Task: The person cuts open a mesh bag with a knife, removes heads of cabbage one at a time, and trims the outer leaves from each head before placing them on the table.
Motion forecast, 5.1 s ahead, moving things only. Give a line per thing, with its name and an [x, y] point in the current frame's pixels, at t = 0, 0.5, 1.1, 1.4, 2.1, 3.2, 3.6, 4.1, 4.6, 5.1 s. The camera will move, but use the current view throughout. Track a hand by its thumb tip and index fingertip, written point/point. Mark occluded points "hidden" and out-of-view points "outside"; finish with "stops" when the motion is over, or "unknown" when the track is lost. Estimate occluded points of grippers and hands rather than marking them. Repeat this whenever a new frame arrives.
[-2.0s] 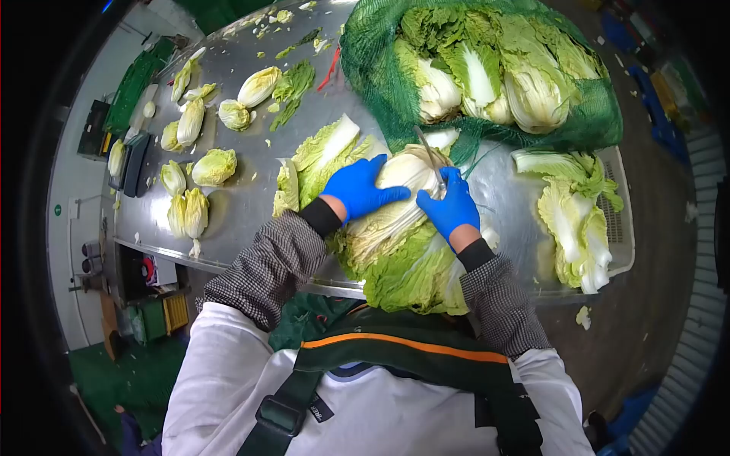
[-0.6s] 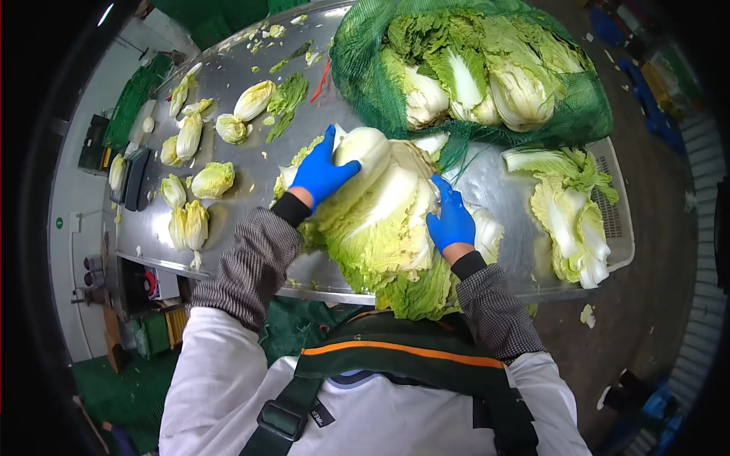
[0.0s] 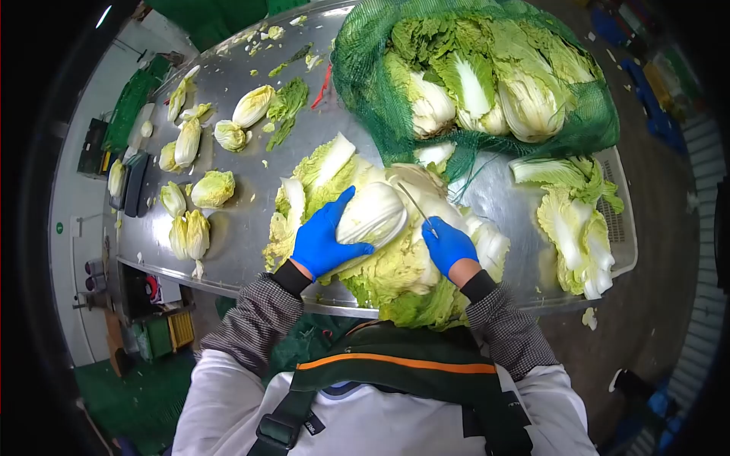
knife: [415, 206] [402, 194] [383, 185] [411, 205] [422, 196] [402, 190] [404, 180] [398, 174] [393, 185] [423, 180]
napa cabbage head: [363, 226] [358, 221] [358, 218] [341, 216] [386, 252] [370, 228] [383, 229] [375, 223] [382, 230] [392, 243]
left hand: [371, 250]/[350, 189] [364, 236]/[342, 185] [348, 220]/[336, 202] [305, 211]/[309, 202] [299, 214]/[264, 187] [347, 217]/[362, 193] [347, 216]/[354, 190] [330, 201]/[361, 191] [355, 211]/[366, 190] [345, 208]/[386, 204]
right hand: [426, 230]/[427, 223] [411, 223]/[407, 207] [375, 218]/[396, 198] [398, 243]/[413, 227] [402, 237]/[423, 218] [391, 245]/[422, 189] [404, 238]/[413, 190] [388, 225]/[403, 188] [394, 245]/[412, 189] [426, 245]/[430, 199]

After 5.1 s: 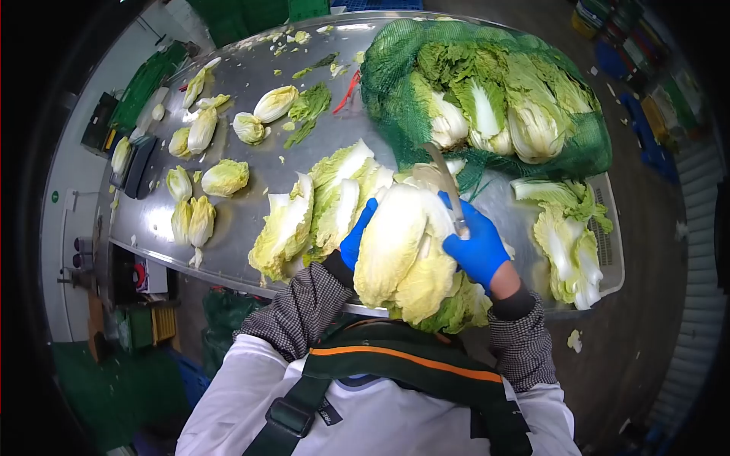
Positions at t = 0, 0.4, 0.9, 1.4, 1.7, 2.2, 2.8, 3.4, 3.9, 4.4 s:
knife: [446, 182] [436, 169] [431, 168] [418, 158] [387, 153] [317, 183] hidden hidden hidden hidden
napa cabbage head: [401, 245] [369, 215] [396, 216] [379, 205] [337, 212] [262, 174] [209, 145] stops
pile of cabbage leaves: [422, 279] [422, 279] [422, 279] [422, 279] [422, 279] [422, 279] [410, 228] [567, 246] [590, 239] [591, 237]
bunch of loose cabbage leaves: [565, 239] [565, 239] [565, 239] [565, 239] [565, 239] [565, 239] [565, 239] [565, 239] [595, 202] hidden
left hand: [371, 201]/[407, 203] [376, 191]/[408, 180] [384, 192]/[398, 182] [343, 171]/[385, 169] [312, 191]/[358, 193] [222, 165]/[244, 155] [343, 188]/[321, 172] [553, 238]/[524, 210] [621, 225]/[614, 206] [517, 111]/[513, 118]
right hand: [445, 238]/[448, 200] [424, 214]/[431, 188] [415, 217]/[441, 181] [401, 200]/[410, 181] [378, 193]/[377, 183] [318, 217]/[329, 191] [339, 276]/[339, 255] [526, 290]/[519, 287] [613, 258]/[613, 254] [561, 102]/[563, 107]

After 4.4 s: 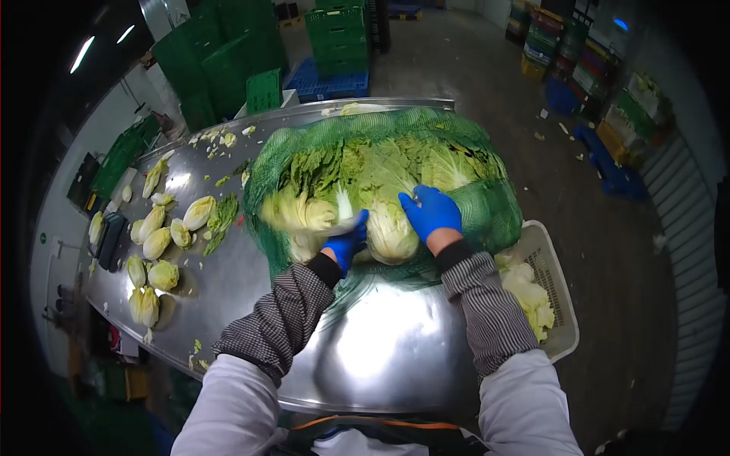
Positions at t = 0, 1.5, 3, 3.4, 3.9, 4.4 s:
knife: hidden hidden [393, 310] [349, 295] [382, 315] [349, 319]
napa cabbage head: [391, 217] [353, 336] [350, 333] [329, 330] [317, 342] [306, 340]
left hand: [365, 214]/[371, 220] [360, 359]/[349, 305] [359, 320]/[347, 285] [332, 344]/[300, 296] [278, 321]/[309, 313] [260, 313]/[308, 308]
right hand: [402, 194]/[418, 195] [407, 334]/[407, 329] [378, 335]/[397, 319] [354, 345]/[370, 308] [363, 346]/[395, 310] [331, 360]/[361, 322]

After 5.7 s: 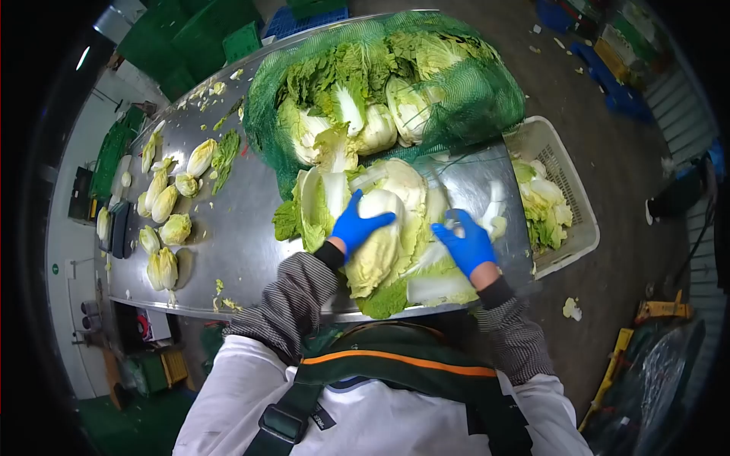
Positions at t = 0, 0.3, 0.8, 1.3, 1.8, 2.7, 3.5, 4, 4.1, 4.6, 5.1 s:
knife: [445, 211] [387, 184] [375, 190] [404, 184] [356, 190] [399, 164] [387, 173] [384, 178] [385, 181] [381, 184] [361, 174]
napa cabbage head: [374, 242] [371, 234] [358, 244] [350, 253] [358, 263] [347, 223] [363, 232] [364, 237] [364, 239] [355, 258] [336, 238]
left hand: [387, 216]/[360, 193] [363, 214]/[355, 188] [341, 222]/[347, 199] [326, 207]/[363, 200] [341, 214]/[373, 218] [303, 186]/[348, 173] [322, 195]/[365, 192] [341, 207]/[365, 202] [340, 208]/[369, 206] [314, 210]/[363, 209] [302, 200]/[337, 191]
right hand: [433, 230]/[454, 210] [380, 237]/[407, 193] [389, 233]/[396, 195] [397, 215]/[410, 159] [380, 203]/[389, 191] [394, 208]/[407, 193] [387, 223]/[400, 194] [387, 232]/[398, 194] [393, 232]/[398, 195] [394, 241]/[391, 203] [361, 226]/[378, 194]

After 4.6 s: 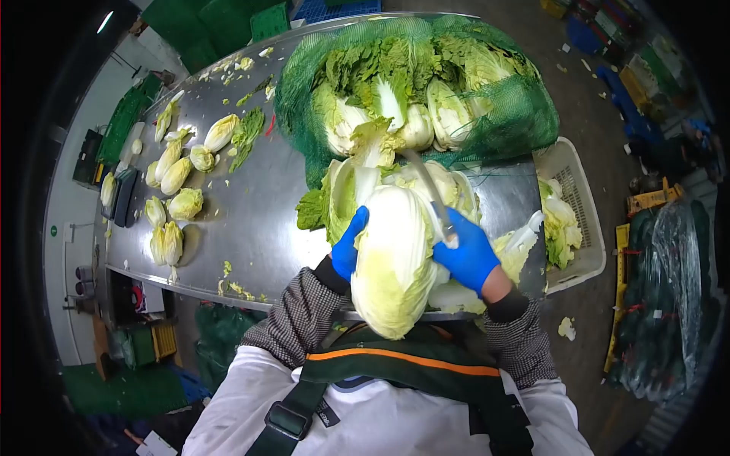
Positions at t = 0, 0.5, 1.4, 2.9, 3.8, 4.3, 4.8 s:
knife: [429, 188] [413, 175] [403, 188] [357, 174] [424, 190] [393, 189] [382, 191]
napa cabbage head: [394, 260] [376, 237] [340, 245] [330, 225] [341, 246] [370, 241] [352, 246]
left hand: [358, 205]/[405, 211] [348, 194]/[380, 188] [314, 194]/[350, 195] [283, 183]/[325, 179] [312, 191]/[379, 198] [340, 208]/[368, 201] [341, 223]/[347, 205]
right hand: [435, 247]/[435, 209] [409, 229]/[424, 198] [381, 234]/[418, 192] [341, 223]/[369, 193] [419, 223]/[428, 206] [387, 240]/[400, 210] [373, 234]/[384, 208]

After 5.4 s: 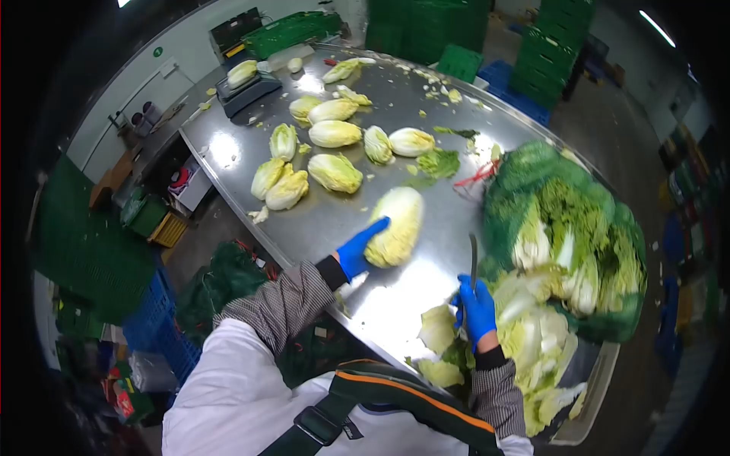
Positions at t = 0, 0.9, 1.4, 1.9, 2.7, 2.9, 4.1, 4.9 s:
knife: [473, 264] [512, 342] hidden hidden [587, 355] [592, 361] [563, 339] [583, 362]
napa cabbage head: [395, 227] [313, 130] stops
napa cabbage head: [622, 262] [622, 262] [622, 262] [612, 291] [554, 325] [559, 350] [543, 355] [543, 352]
pile of cabbage leaves: [525, 342] [548, 372] [593, 391] stops
left hand: [386, 221]/[401, 228] [521, 238]/[524, 233] [610, 283]/[606, 279] [596, 362]/[595, 355] [549, 382]/[540, 373] [569, 381]/[586, 340] [536, 373]/[563, 343] [567, 351]/[567, 331]
right hand: [461, 287]/[461, 279] [511, 367]/[515, 353] [630, 368]/[644, 356] [640, 289]/[637, 296] [586, 348]/[592, 340] [577, 372]/[578, 369] [561, 355]/[560, 354] [570, 369]/[567, 373]

